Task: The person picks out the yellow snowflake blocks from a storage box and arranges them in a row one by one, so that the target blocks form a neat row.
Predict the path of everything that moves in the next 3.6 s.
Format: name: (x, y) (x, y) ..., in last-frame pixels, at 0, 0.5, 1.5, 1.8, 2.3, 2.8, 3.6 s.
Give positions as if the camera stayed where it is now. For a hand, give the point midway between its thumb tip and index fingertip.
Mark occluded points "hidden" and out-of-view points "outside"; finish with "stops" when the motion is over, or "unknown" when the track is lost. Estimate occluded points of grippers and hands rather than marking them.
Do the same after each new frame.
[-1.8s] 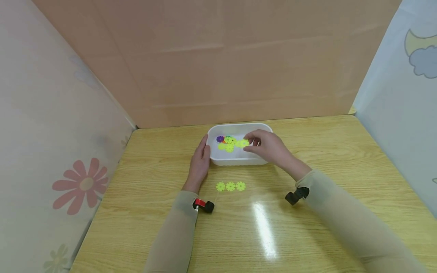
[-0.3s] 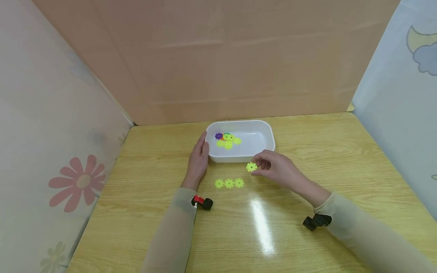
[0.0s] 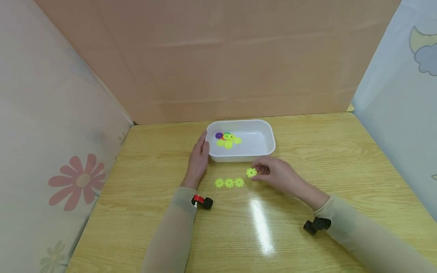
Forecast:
yellow snowflake block: (251, 173) (252, 179) (250, 181) stops
right hand: (255, 176) (256, 182) (255, 182) (255, 182) (255, 178) (250, 151) (241, 131)

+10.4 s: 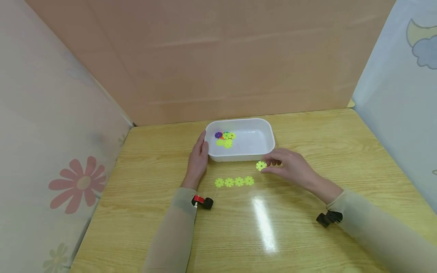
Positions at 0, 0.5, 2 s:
yellow snowflake block: (261, 165) (261, 175) (259, 181)
right hand: (267, 169) (266, 178) (265, 182)

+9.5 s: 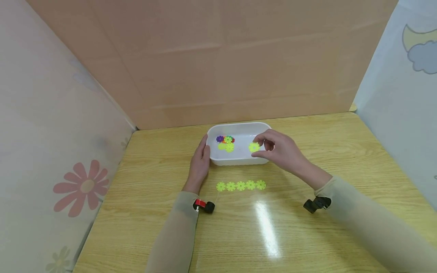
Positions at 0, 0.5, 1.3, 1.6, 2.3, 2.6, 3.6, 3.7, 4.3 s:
yellow snowflake block: (254, 147) (263, 156) (273, 171) (274, 179) (273, 182) stops
right hand: (258, 151) (267, 160) (277, 176) (278, 183) (276, 185) (279, 185) (272, 165) (268, 160) (242, 140)

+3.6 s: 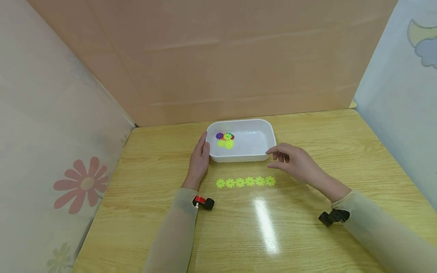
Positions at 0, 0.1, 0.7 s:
right hand: (272, 162) (268, 157) (242, 137)

